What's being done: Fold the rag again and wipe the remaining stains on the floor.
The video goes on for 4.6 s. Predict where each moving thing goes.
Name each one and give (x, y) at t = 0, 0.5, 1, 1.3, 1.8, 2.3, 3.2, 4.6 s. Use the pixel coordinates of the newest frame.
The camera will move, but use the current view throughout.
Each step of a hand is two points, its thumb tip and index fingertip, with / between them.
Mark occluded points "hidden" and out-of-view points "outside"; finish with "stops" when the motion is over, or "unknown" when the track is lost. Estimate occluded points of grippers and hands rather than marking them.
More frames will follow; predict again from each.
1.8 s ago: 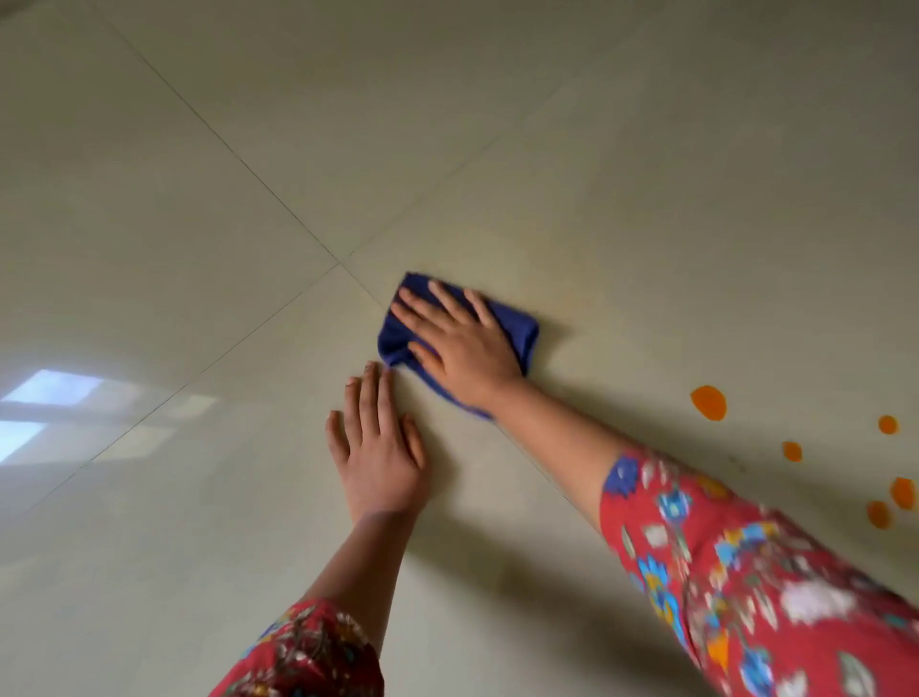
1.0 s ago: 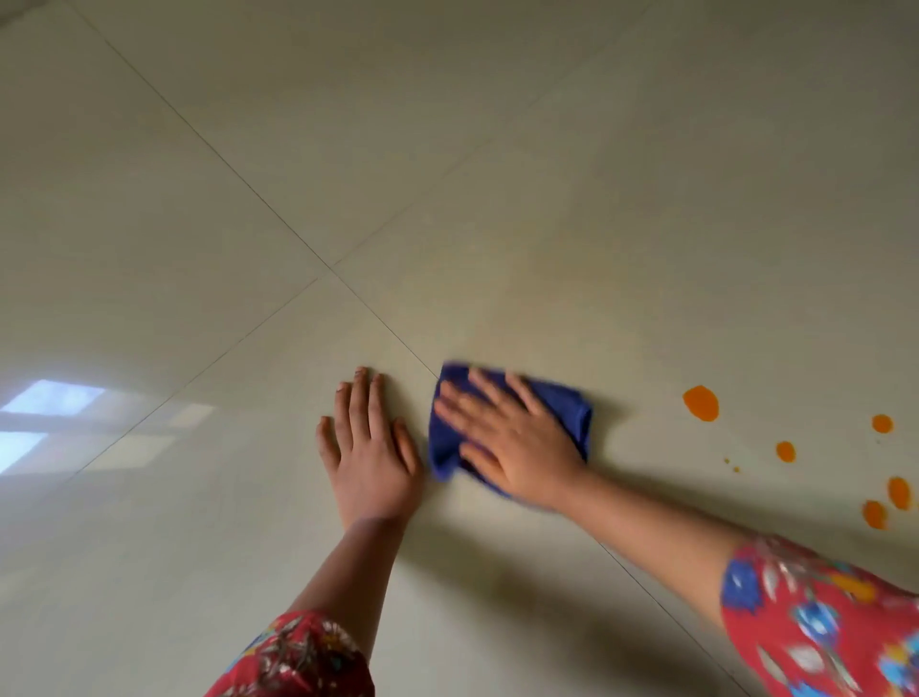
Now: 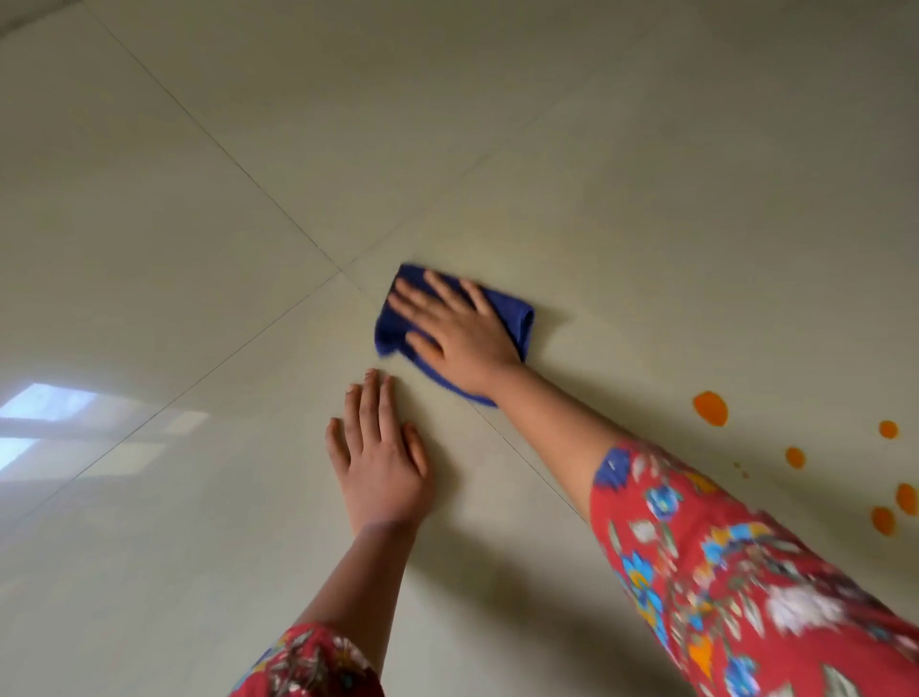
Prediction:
blue cloth rag: (454, 329) (587, 508) (655, 434) (755, 488) (760, 529) (750, 538) (837, 430) outside
left hand: (405, 430)/(381, 384) (425, 439)/(420, 394) (520, 425)/(496, 370) (674, 499)/(622, 428) (669, 494)/(626, 426) (659, 484)/(625, 424) (778, 546)/(756, 476) (784, 561)/(760, 480)
right hand: (411, 333)/(397, 295) (540, 545)/(527, 472) (613, 425)/(610, 378) (712, 454)/(734, 414) (719, 502)/(734, 457) (702, 556)/(692, 492) (798, 412)/(797, 370) outside

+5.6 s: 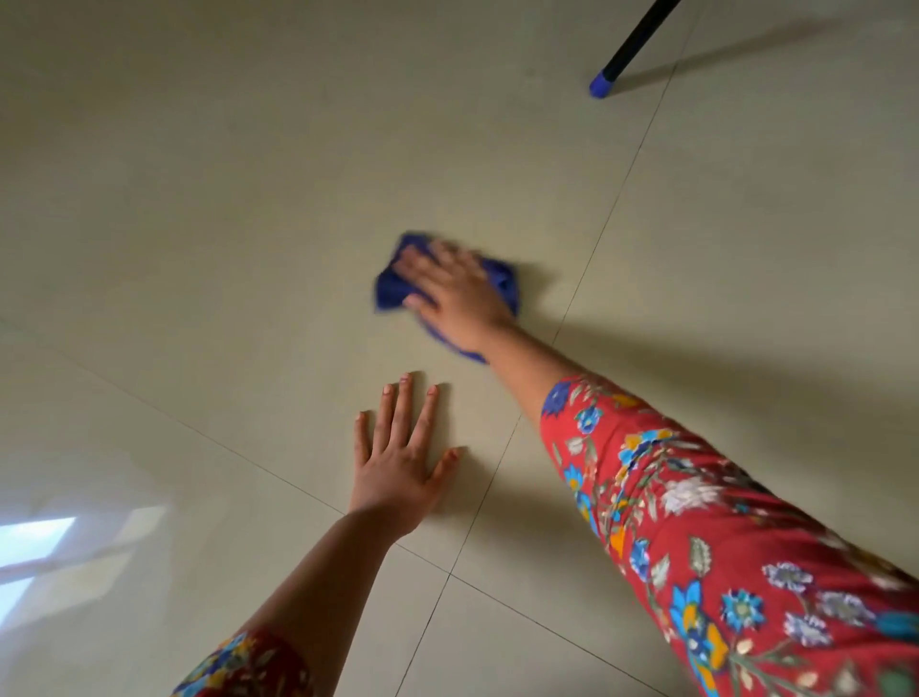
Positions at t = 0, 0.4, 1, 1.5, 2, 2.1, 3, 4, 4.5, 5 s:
blue cloth rag: (449, 290) (486, 360) (690, 414) (638, 439) (451, 396) (421, 346) (593, 543) outside outside outside
left hand: (454, 445)/(428, 384) (454, 444)/(429, 384) (455, 448)/(432, 381) (417, 477)/(404, 421) (294, 519)/(280, 476) (265, 530)/(246, 487) (470, 495)/(489, 462) (747, 581)/(768, 590) (895, 651)/(893, 653) outside/(913, 610)
right hand: (411, 298)/(404, 263) (446, 376)/(435, 338) (639, 400)/(642, 358) (596, 421)/(603, 381) (407, 397)/(406, 364) (379, 347)/(383, 313) (554, 525)/(550, 490) outside outside outside

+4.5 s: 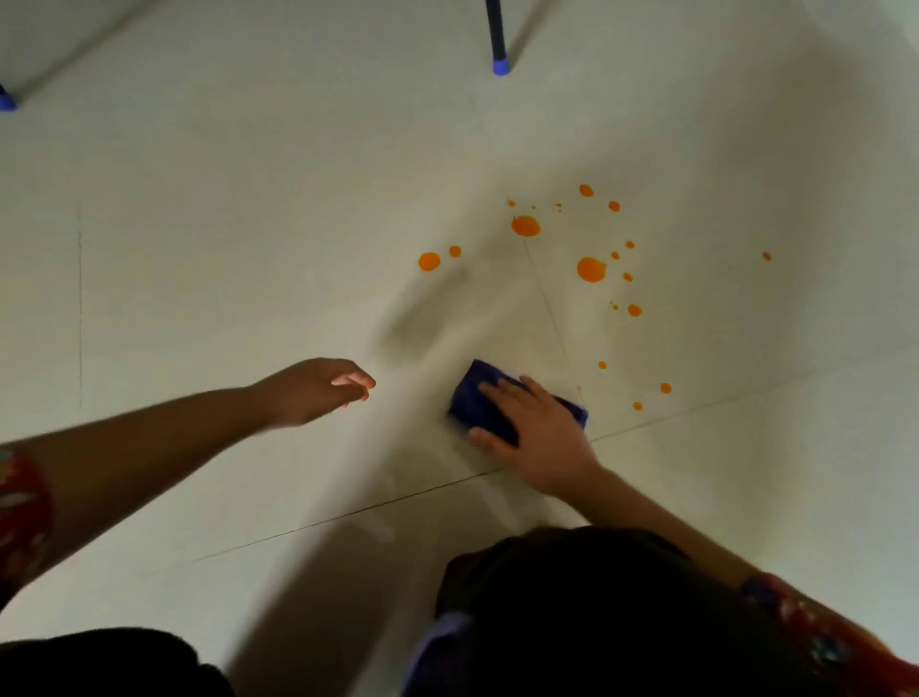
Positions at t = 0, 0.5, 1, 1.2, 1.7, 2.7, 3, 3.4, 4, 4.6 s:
blue cloth rag: (511, 411) (515, 419) (577, 384) (617, 434) (639, 410) (652, 384) (695, 369) (727, 341) (772, 315) (754, 275)
left hand: (363, 389)/(376, 390) (418, 370)/(417, 351) (506, 378)/(494, 336) (516, 386)/(499, 340) (520, 385)/(500, 338) (527, 386)/(508, 341) (572, 365)/(558, 310) (631, 322)/(633, 267) (679, 272)/(669, 253) (678, 273)/(668, 254)
right hand: (479, 425)/(486, 386) (483, 428)/(473, 388) (552, 367)/(564, 337) (586, 423)/(590, 388) (613, 389)/(620, 361) (626, 362)/(638, 334) (675, 344)/(697, 322) (714, 314)/(739, 300) (751, 288)/(772, 273) (736, 248)/(755, 234)

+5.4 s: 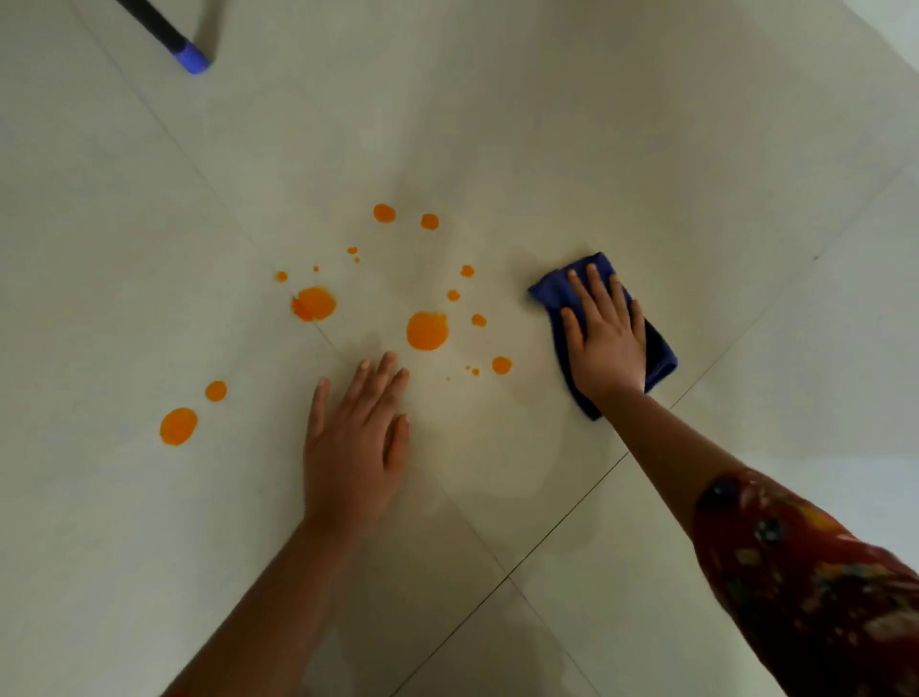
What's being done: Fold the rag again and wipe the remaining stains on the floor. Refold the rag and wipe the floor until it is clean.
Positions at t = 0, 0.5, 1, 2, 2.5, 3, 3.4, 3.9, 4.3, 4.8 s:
blue cloth rag: (602, 333) (561, 375) (512, 407) (537, 440) (509, 420) (442, 514) (361, 564) (380, 521) (372, 574) (261, 653)
left hand: (398, 414)/(400, 369) (343, 461)/(334, 409) (346, 460)/(331, 407) (347, 451)/(328, 389) (364, 444)/(345, 400) (343, 487)/(358, 472) (295, 485)/(347, 480) (182, 521)/(224, 481) (200, 543)/(248, 505) (148, 555)/(206, 642)
right hand: (569, 309)/(576, 273) (528, 349)/(552, 312) (473, 387)/(486, 339) (496, 426)/(489, 374) (498, 375)/(485, 364) (504, 448)/(441, 445) (396, 500)/(372, 502) (507, 413)/(473, 424) (416, 475)/(379, 476) (322, 559)/(311, 587)

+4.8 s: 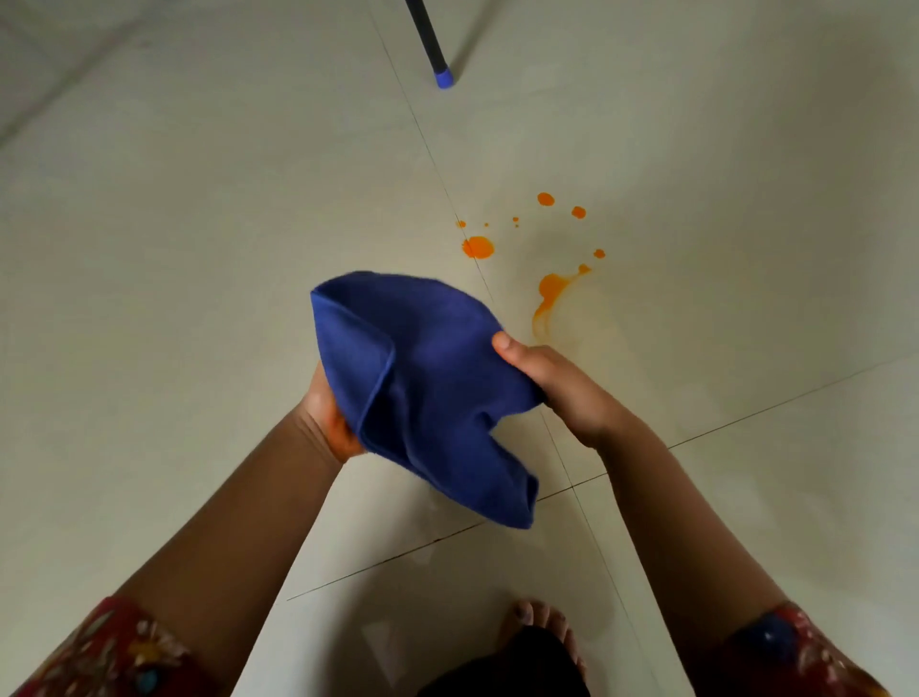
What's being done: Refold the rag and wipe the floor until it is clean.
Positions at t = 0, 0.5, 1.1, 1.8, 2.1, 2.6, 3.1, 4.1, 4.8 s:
blue cloth rag: (428, 385) (501, 370) (483, 316) (474, 382) (613, 310) (627, 317) (626, 248) (501, 193) (454, 176)
left hand: (382, 312)/(414, 348) (416, 328)/(443, 330) (423, 362)/(433, 345) (408, 363)/(415, 337) (455, 343)/(448, 305) (491, 335)/(466, 259) (495, 330)/(472, 255) (468, 289)/(451, 242) (351, 240)/(345, 204)
right hand: (484, 335)/(463, 366) (558, 322)/(550, 319) (561, 355)/(552, 334) (493, 402)/(471, 381) (624, 297)/(614, 298) (597, 299)/(617, 267) (602, 233)/(615, 206) (469, 186)/(464, 161) (424, 176)/(411, 158)

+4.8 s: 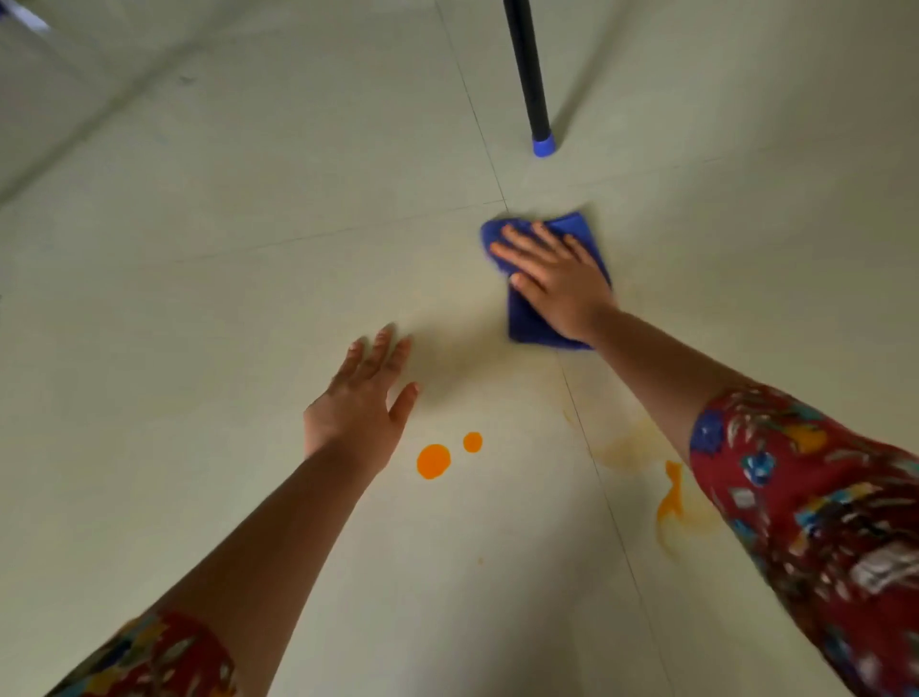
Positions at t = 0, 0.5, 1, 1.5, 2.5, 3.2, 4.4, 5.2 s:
blue cloth rag: (551, 280) (681, 354) (754, 529) (706, 455) (538, 413) (520, 660) (237, 594) (780, 393)
left hand: (414, 375)/(409, 324) (498, 405)/(449, 340) (565, 600)/(524, 482) (558, 607)/(484, 472) (359, 574)/(335, 506) (336, 577)/(318, 511) (148, 672)/(132, 606) (515, 477)/(501, 412)
right hand: (512, 279)/(494, 250) (646, 340)/(629, 300) (697, 492)/(748, 447) (670, 432)/(685, 385) (485, 413)/(489, 362) (491, 678)/(445, 623) (193, 635)/(150, 591) (749, 369)/(772, 332)

